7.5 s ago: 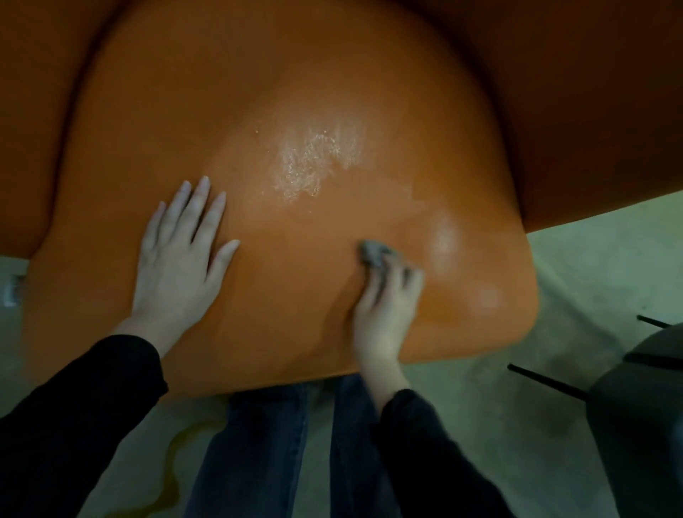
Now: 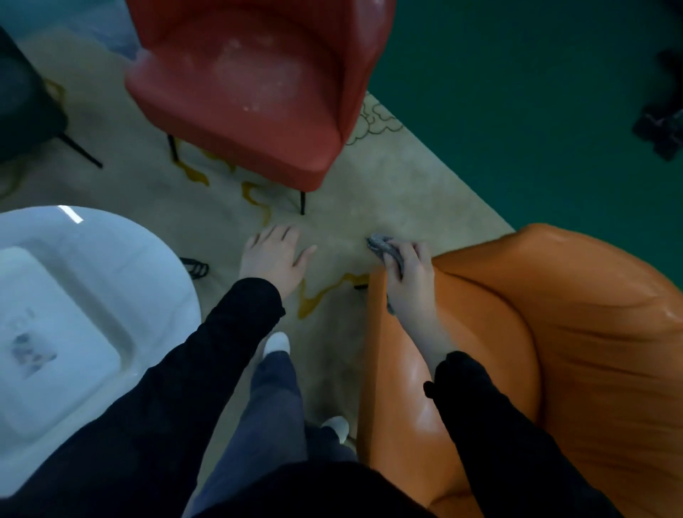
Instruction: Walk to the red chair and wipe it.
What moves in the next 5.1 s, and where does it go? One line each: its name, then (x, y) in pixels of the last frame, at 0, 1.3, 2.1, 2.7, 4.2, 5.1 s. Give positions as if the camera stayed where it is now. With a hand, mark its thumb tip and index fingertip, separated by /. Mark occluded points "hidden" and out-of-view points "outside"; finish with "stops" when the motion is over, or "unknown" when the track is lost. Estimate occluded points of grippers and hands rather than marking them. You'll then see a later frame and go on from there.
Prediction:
gray cleaning cloth: (385, 251) (300, 9) outside outside outside outside
left hand: (307, 245)/(293, 225) (211, 23)/(194, 19) outside outside outside outside
right hand: (391, 254)/(391, 244) (305, 10)/(301, 6) outside outside outside outside

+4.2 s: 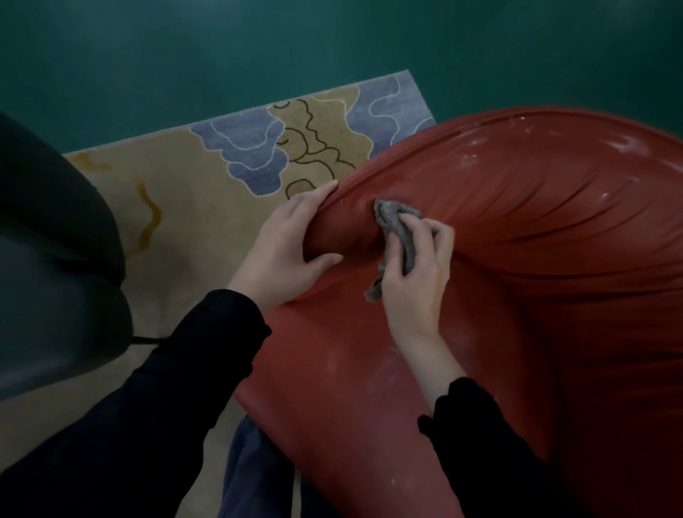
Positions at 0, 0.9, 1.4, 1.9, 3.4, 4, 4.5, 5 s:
gray cleaning cloth: (395, 226) (360, 261) (406, 171) (473, 150) (498, 105) (460, 129) (472, 124) (503, 117)
left hand: (340, 256)/(332, 183) (324, 260)/(318, 192) (339, 246)/(323, 196) (376, 217)/(354, 163) (445, 170)/(416, 128) (441, 170)/(415, 128) (442, 171)/(419, 128) (454, 161)/(424, 126)
right hand: (397, 236)/(402, 218) (366, 268)/(364, 251) (420, 185)/(410, 171) (480, 165)/(480, 148) (513, 115)/(502, 110) (479, 138)/(468, 129) (473, 136)/(474, 125) (506, 127)/(505, 117)

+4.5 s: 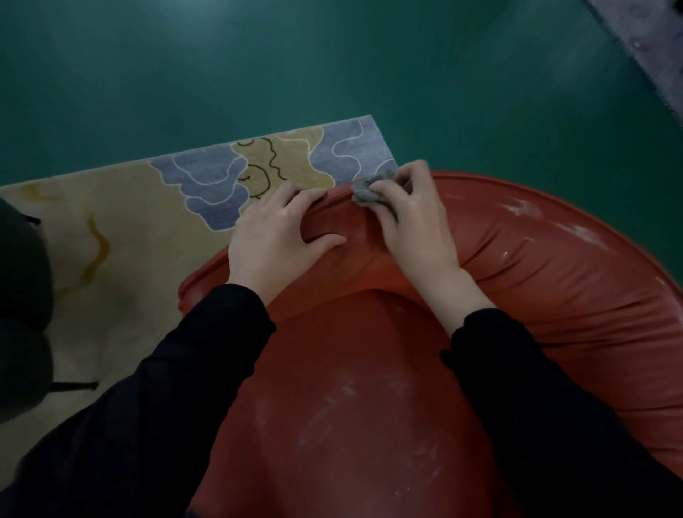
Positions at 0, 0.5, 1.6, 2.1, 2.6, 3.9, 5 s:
gray cleaning cloth: (372, 189) (404, 183) (526, 213) (497, 218) (545, 232) (564, 201) (569, 217)
left hand: (343, 233)/(323, 190) (352, 225)/(328, 188) (420, 213)/(411, 163) (421, 211)/(413, 163) (485, 219)/(474, 166) (490, 233)/(487, 173) (523, 235)/(515, 175)
right hand: (373, 200)/(375, 190) (407, 192)/(406, 182) (523, 221)/(529, 212) (492, 232)/(501, 219) (545, 244)/(553, 233) (561, 213)/(561, 202) (571, 227)/(573, 217)

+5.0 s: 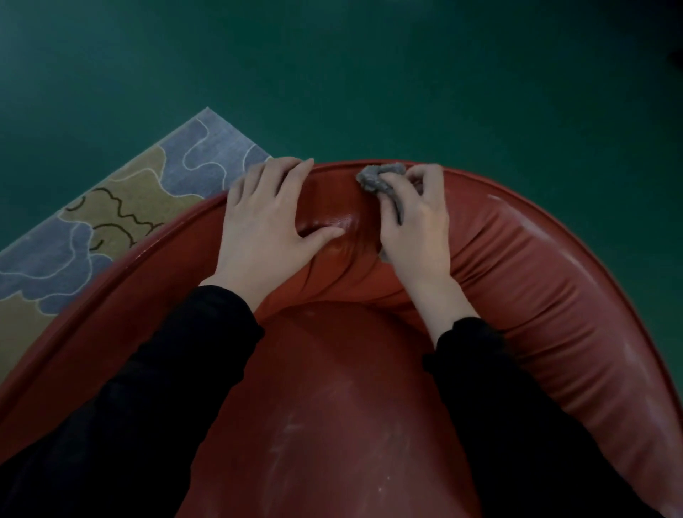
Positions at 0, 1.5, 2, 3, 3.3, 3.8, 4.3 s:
gray cleaning cloth: (381, 179) (452, 177) (524, 187) (541, 220) (572, 253) (582, 275) (596, 275)
left hand: (341, 225)/(305, 160) (393, 221)/(370, 159) (447, 233)/(439, 164) (444, 231)/(438, 165) (482, 241)/(473, 174) (513, 261)/(513, 194) (512, 262)/(513, 195)
right hand: (387, 190)/(386, 177) (458, 184)/(457, 176) (523, 201)/(524, 186) (546, 236)/(548, 223) (576, 264)/(579, 248) (587, 281)/(585, 267) (596, 279)/(596, 265)

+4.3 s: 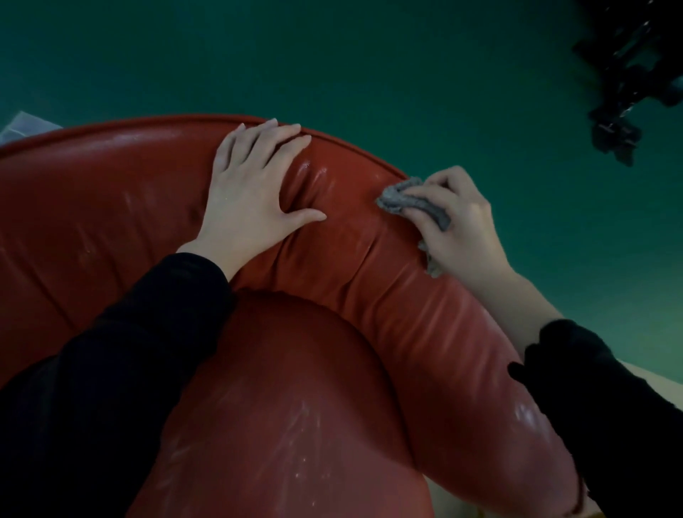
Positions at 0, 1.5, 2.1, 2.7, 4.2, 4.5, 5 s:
gray cleaning cloth: (409, 201) (444, 275) (494, 275) (505, 322) (513, 459) (537, 461) (469, 391)
left hand: (323, 211)/(301, 133) (392, 257)/(371, 176) (429, 294)/(410, 202) (450, 323)/(439, 235) (470, 396)/(482, 311) (455, 393)/(482, 311) (422, 361)/(450, 279)
right hand: (409, 205)/(407, 190) (450, 277)/(446, 264) (498, 279)/(495, 265) (511, 330)/(511, 315) (521, 470)/(523, 453) (544, 473)/(549, 458) (480, 398)/(478, 385)

